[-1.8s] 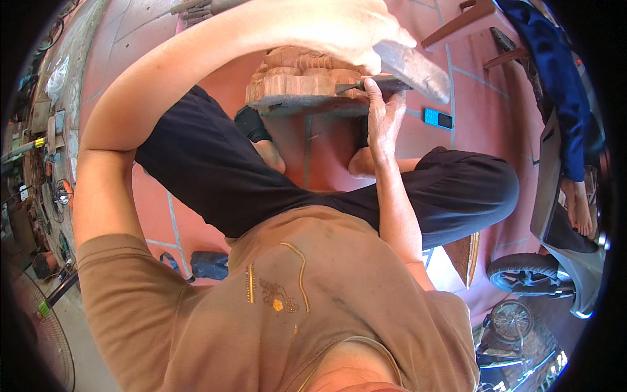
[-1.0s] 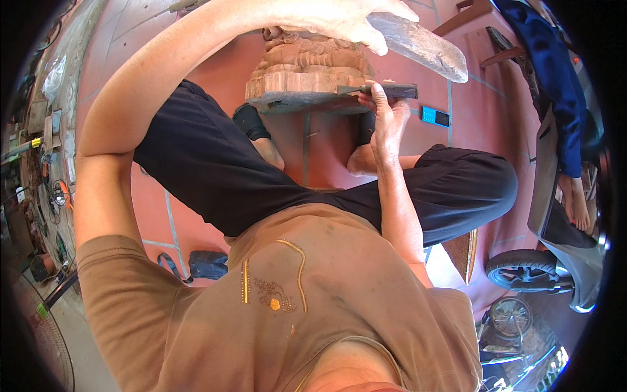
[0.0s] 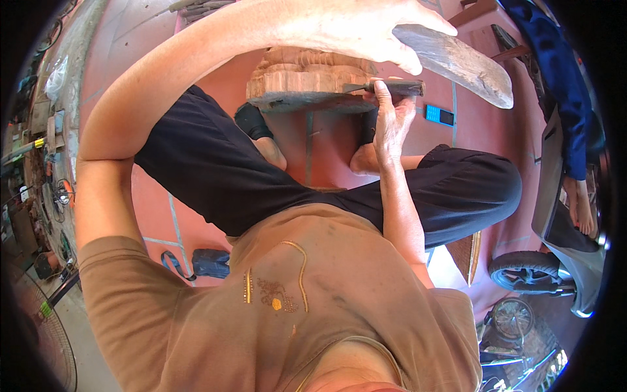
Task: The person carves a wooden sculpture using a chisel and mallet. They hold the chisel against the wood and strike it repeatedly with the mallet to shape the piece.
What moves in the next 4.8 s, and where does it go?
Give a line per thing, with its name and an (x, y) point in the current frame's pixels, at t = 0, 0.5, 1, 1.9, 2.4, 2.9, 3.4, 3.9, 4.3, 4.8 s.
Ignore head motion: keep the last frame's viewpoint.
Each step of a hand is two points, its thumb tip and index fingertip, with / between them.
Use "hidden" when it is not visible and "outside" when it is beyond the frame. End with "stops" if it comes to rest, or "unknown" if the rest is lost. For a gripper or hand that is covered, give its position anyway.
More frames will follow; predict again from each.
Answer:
long wooden mallet: (407, 37) (390, 48) (375, 63) (377, 51) (402, 44) (378, 2) outside (227, 10) (215, 61) (238, 84)
dark-handled chisel: (384, 87) (378, 88) (378, 89) (379, 90) (377, 88) (381, 90) (398, 80) (351, 47) (323, 44) (312, 48)
left hand: (411, 64)/(437, 27) (387, 69)/(415, 34) (383, 76)/(411, 41) (370, 72)/(395, 38) (396, 72)/(424, 42) (385, 29)/outside outside outside (225, 44)/(228, 42) (247, 78)/(247, 78)
right hand: (378, 81)/(383, 79) (368, 83)/(376, 79) (369, 83)/(377, 78) (373, 81)/(378, 80) (373, 81)/(376, 79) (380, 83)/(383, 83) (398, 73)/(407, 73) (340, 54)/(352, 44) (309, 56)/(322, 39) (302, 58)/(311, 42)

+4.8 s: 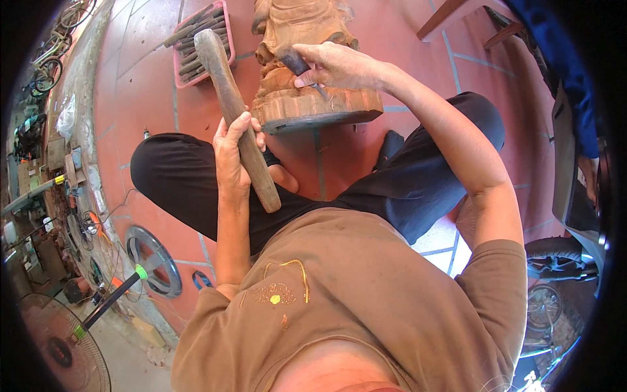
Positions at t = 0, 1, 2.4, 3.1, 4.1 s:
long wooden mallet: (238, 120) (247, 122) (225, 130) (254, 131) (236, 140)
dark-handled chisel: (302, 72) (291, 82) (287, 84) (286, 84) (296, 71)
left hand: (245, 113)/(245, 111) (255, 121)/(259, 111) (246, 128)/(237, 125) (264, 134)/(255, 131) (248, 134)/(244, 123)
right hand: (294, 83)/(301, 65) (293, 92)/(289, 75) (298, 97)/(277, 74) (297, 93)/(288, 75) (300, 88)/(297, 71)

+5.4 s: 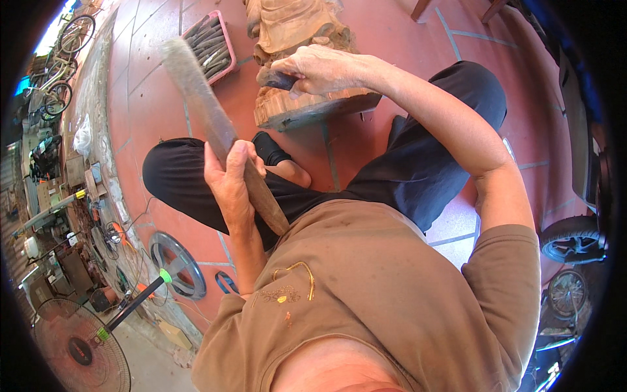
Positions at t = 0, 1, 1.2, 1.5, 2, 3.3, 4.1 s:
long wooden mallet: (226, 140) (224, 138) (225, 137) (248, 135) (255, 135) (204, 148) (241, 141)
left hand: (238, 140)/(231, 123) (241, 140)/(230, 121) (243, 140)/(231, 121) (263, 139)/(256, 133) (263, 141)/(255, 137) (229, 140)/(221, 128) (253, 136)/(251, 138)
right hand: (297, 92)/(286, 77) (298, 94)/(272, 78) (296, 95)/(289, 82) (301, 92)/(269, 76) (302, 92)/(267, 79) (303, 93)/(277, 81) (292, 94)/(281, 80)

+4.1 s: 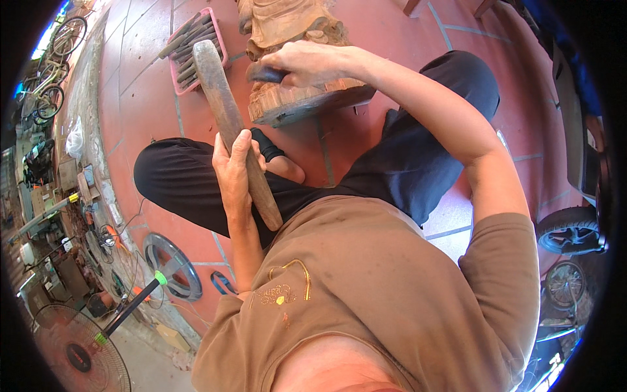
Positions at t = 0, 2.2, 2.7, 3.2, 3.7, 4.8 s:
dark-handled chisel: (276, 76) (279, 96) (289, 75) (322, 45) (324, 68) (327, 68)
right hand: (285, 87)/(274, 74) (292, 104)/(279, 93) (294, 86)/(280, 72) (314, 47)/(314, 32) (331, 91)/(327, 69) (332, 86)/(332, 75)

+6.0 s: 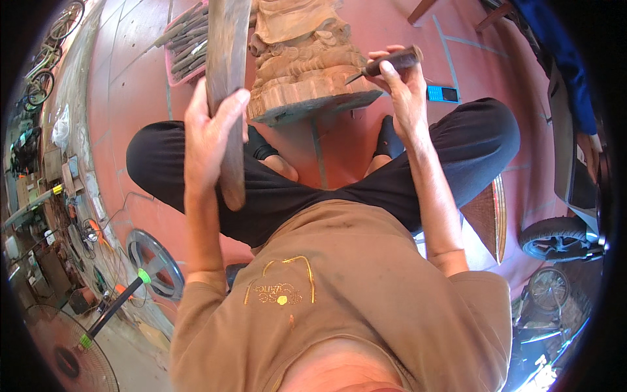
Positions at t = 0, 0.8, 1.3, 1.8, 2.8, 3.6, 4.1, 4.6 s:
long wooden mallet: (226, 88) (281, 52) (349, 54) (350, 57) (343, 31) (244, 91) (234, 97) (235, 100)
dark-handled chisel: (384, 65) (373, 79) (369, 80) (368, 82) (373, 78) (355, 64) (326, 67) (325, 69)
left hand: (243, 90)/(240, 86) (324, 46)/(314, 3) (361, 69)/(394, 29) (354, 65)/(393, 31) (355, 54)/(372, 7) (251, 68)/(245, 43) (236, 81)/(231, 57) (239, 86)/(232, 62)
right hand: (380, 62)/(384, 49) (364, 78)/(371, 67) (358, 78)/(361, 69) (360, 77)/(363, 67) (368, 72)/(369, 68) (344, 71)/(351, 52) (324, 80)/(318, 54) (322, 83)/(319, 57)

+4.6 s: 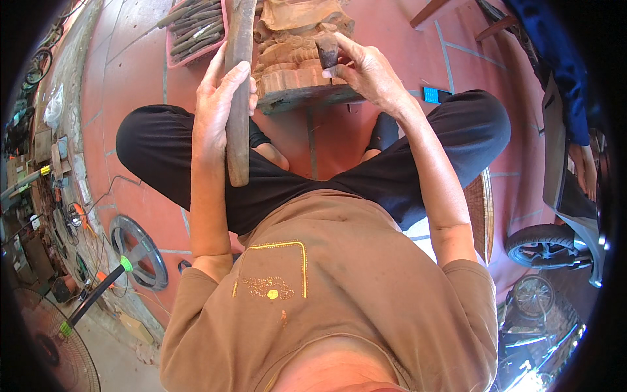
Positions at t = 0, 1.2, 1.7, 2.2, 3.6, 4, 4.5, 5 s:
long wooden mallet: (238, 78) (257, 92) (259, 94) (261, 99) (226, 107) (233, 102) (229, 105) (224, 110)
dark-handled chisel: (329, 58) (321, 60) (317, 62) (314, 62) (309, 66) (310, 65) (307, 66) (295, 65)
left hand: (245, 64)/(239, 42) (273, 100)/(239, 60) (277, 104)/(238, 62) (280, 110)/(233, 66) (251, 108)/(205, 75) (256, 108)/(212, 74) (239, 101)/(210, 71) (235, 103)/(208, 81)
right hand: (325, 71)/(324, 46) (322, 72)/(313, 48) (326, 73)/(317, 52) (320, 74)/(316, 53) (318, 75)/(307, 56) (318, 79)/(306, 52) (317, 78)/(302, 58) (306, 77)/(298, 60)

